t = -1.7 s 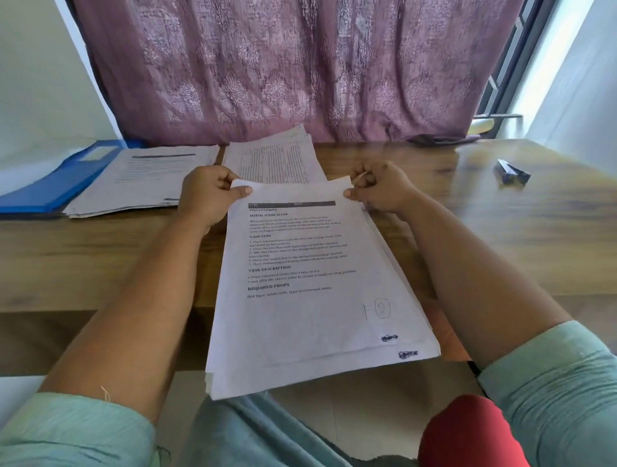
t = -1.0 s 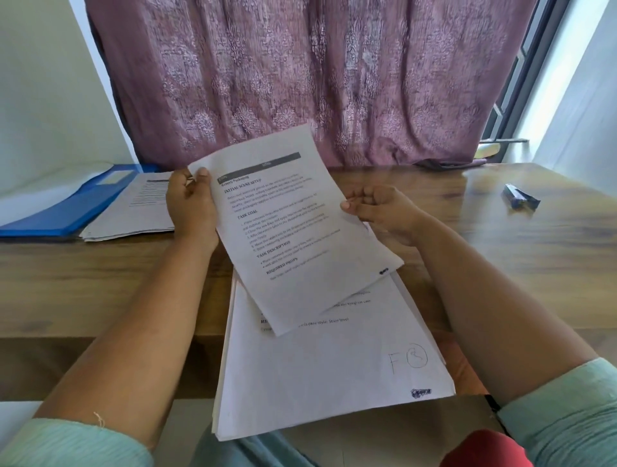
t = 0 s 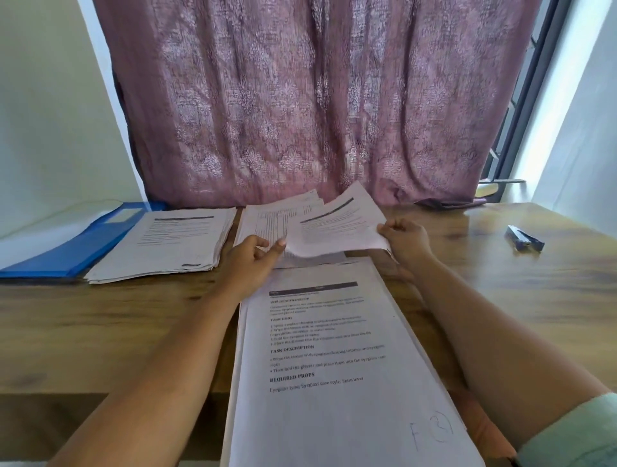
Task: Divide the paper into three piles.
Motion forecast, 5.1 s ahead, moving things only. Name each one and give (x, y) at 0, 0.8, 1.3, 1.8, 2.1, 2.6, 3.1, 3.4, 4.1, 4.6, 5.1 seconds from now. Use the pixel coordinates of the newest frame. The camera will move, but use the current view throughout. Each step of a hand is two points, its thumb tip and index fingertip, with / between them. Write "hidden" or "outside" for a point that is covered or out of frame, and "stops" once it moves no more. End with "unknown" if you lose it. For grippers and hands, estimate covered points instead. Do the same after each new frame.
printed sheet with grey header bar: (335, 226) (198, 176) (132, 238) (123, 249) (132, 255) (132, 255) (132, 255) (132, 255) hidden hidden hidden
printed sheet marked F 3: (333, 361) (333, 361) (333, 361) (333, 361) (333, 361) (318, 343) (269, 279) (248, 220) (167, 244) stops
left hand: (286, 238)/(272, 247) (145, 231)/(131, 228) (120, 256)/(78, 255) (191, 261)/(167, 244) (276, 297)/(250, 286) (244, 262)/(240, 268) (165, 256)/(164, 254) (217, 278)/(217, 265) (136, 289)/(110, 260) (173, 282)/(153, 265) (269, 308)/(253, 304)
right hand: (379, 229)/(381, 230) (255, 212)/(259, 208) (201, 259)/(202, 250) (311, 254)/(306, 245) (357, 283)/(376, 272) (357, 277)/(373, 261) (358, 279)/(354, 266) (316, 230)/(317, 215) (210, 267)/(209, 250) (347, 259)/(343, 258) (363, 288)/(370, 281)

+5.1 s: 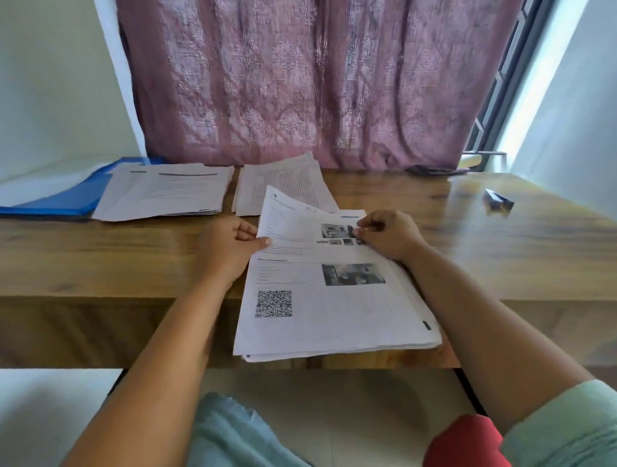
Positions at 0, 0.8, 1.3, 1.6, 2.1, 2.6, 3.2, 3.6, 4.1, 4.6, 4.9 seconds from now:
sheet with photos and QR code: (323, 272) (297, 173) (372, 181) (366, 179) (373, 178) (373, 178) hidden hidden hidden hidden hidden
sheet with dark header and footer stripes: hidden (330, 286) (330, 286) (330, 286) (325, 283) (345, 266) (355, 212) (341, 160) (366, 188) (375, 186) (375, 186)
left hand: (273, 241)/(258, 236) (228, 154)/(239, 166) (301, 194)/(287, 176) (313, 217)/(289, 203) (312, 218)/(296, 207) (322, 212)/(301, 205) (322, 194)/(328, 193) (302, 166)/(292, 152) (326, 236)/(310, 218) (322, 237)/(312, 212) (317, 225)/(313, 210)
right hand: (355, 231)/(360, 226) (354, 212)/(384, 184) (415, 206)/(416, 202) (405, 200)/(412, 197) (401, 186)/(400, 184) (356, 212)/(370, 203) (408, 175)/(403, 181) (400, 185)/(399, 177) (393, 201)/(410, 194) (352, 214)/(362, 198) (350, 226)/(356, 192)

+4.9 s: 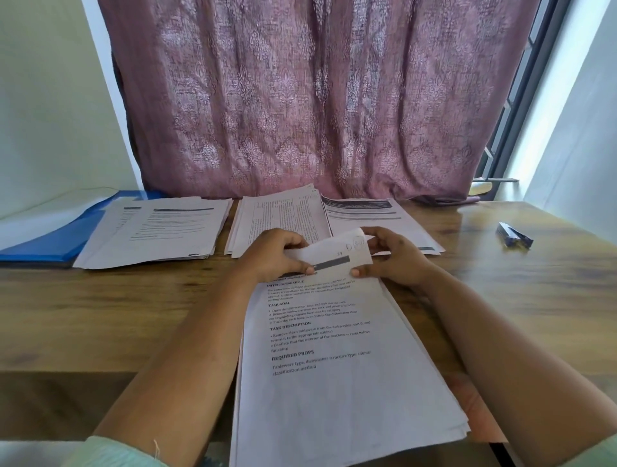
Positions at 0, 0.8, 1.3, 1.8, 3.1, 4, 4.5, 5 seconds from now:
printed sheet with grey header bar: (333, 337) (310, 211) (121, 199) (119, 228) (145, 230) stops
printed sheet with grey header bar: hidden (326, 342) (326, 342) (326, 342) (330, 335) (320, 320) (313, 217) (275, 221)
left hand: (315, 273)/(311, 254) (277, 261)/(274, 240) (118, 245)/(89, 231) (133, 268)/(79, 216) (259, 267)/(252, 262) (234, 246)/(234, 252) (261, 234)/(237, 212) (231, 245)/(227, 228)
right hand: (352, 274)/(357, 233) (348, 197)/(348, 196) (201, 236)/(206, 231) (178, 261)/(194, 239) (360, 266)/(375, 263) (359, 269)/(359, 250) (346, 227)/(344, 219) (312, 228)/(319, 213)

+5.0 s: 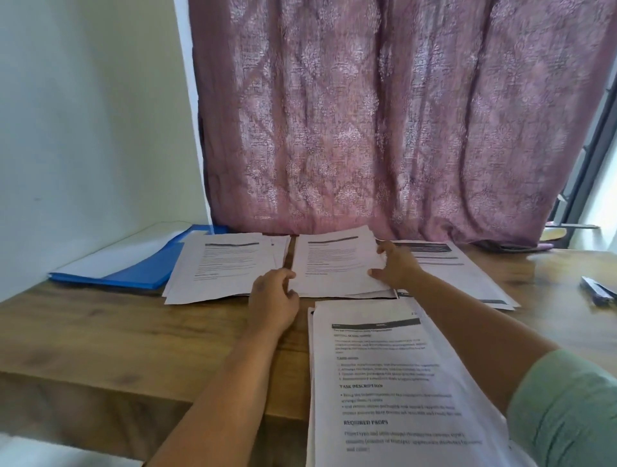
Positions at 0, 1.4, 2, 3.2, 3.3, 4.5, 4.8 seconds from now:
printed sheet with grey header bar: (395, 395) (395, 395) (400, 410) (382, 331) (383, 303) (346, 268) (344, 268)
left hand: (296, 286)/(293, 268) (317, 303)/(308, 284) (342, 313)/(324, 300) (285, 256)/(276, 257) (300, 260)/(279, 254) (321, 291)/(314, 278) (316, 293)/(323, 284)
right hand: (371, 272)/(378, 256) (372, 272)/(379, 270) (424, 309)/(429, 307) (428, 328)/(412, 313) (426, 305)/(415, 297) (349, 307)/(347, 283) (356, 299)/(351, 286)

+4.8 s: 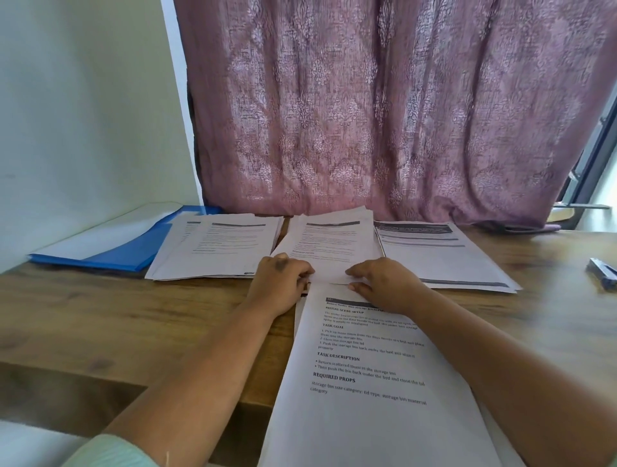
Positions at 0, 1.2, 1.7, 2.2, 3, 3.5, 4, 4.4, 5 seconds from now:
printed sheet with grey header bar: (330, 246) (332, 265) (332, 265) hidden hidden hidden hidden hidden hidden
printed sheet with grey header bar: (371, 380) (377, 385) (389, 346) (355, 244) (327, 245) (328, 244) (334, 250) stops
left hand: (307, 275)/(314, 266) (324, 286)/(316, 273) (337, 283)/(336, 271) (314, 257)/(319, 255) (284, 264)/(276, 252) (295, 267)/(283, 249) (337, 294)/(305, 294) (325, 304)/(308, 289) (311, 271)/(306, 278)
right hand: (349, 281)/(345, 268) (422, 293)/(427, 289) (439, 251)/(437, 255) (421, 263)/(403, 263) (372, 273)/(374, 274) (380, 267)/(371, 263) (424, 275)/(431, 286) (404, 314)/(418, 289) (406, 307)/(416, 283)

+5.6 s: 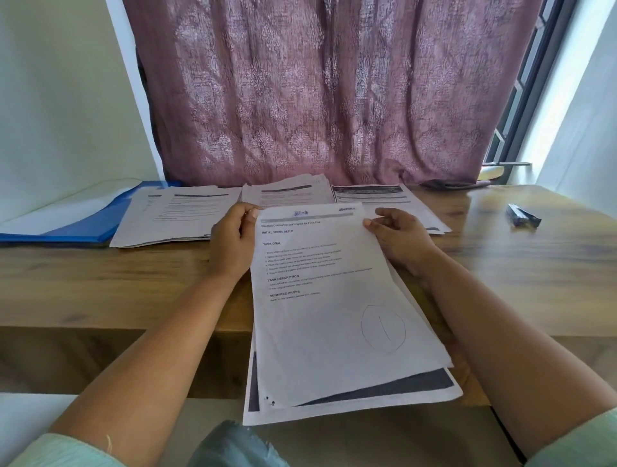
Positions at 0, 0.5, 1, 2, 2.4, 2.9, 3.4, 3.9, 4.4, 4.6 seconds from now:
printed sheet with large circled 1: (333, 294) (320, 256) (378, 182) (384, 203) stops
Dressing Table sheet with dark bands: (362, 393) (362, 393) (362, 393) (362, 393) (339, 319) (345, 318) (351, 290) (327, 205) (350, 193) (346, 180)
left hand: (252, 210)/(257, 213) (216, 201)/(222, 208) (300, 213)/(294, 212) (325, 263)/(309, 238) (325, 263)/(309, 241) (324, 267)/(304, 243) (296, 212)/(294, 221) (286, 198)/(243, 168) (310, 237)/(316, 214) (306, 225)/(309, 200)
right hand: (363, 221)/(373, 213) (360, 248)/(357, 247) (407, 210)/(415, 207) (375, 227)/(381, 217) (363, 220)/(365, 223) (355, 242)/(362, 234) (367, 232)/(359, 225) (382, 217)/(378, 217) (374, 223)/(398, 194) (373, 225)/(385, 195)

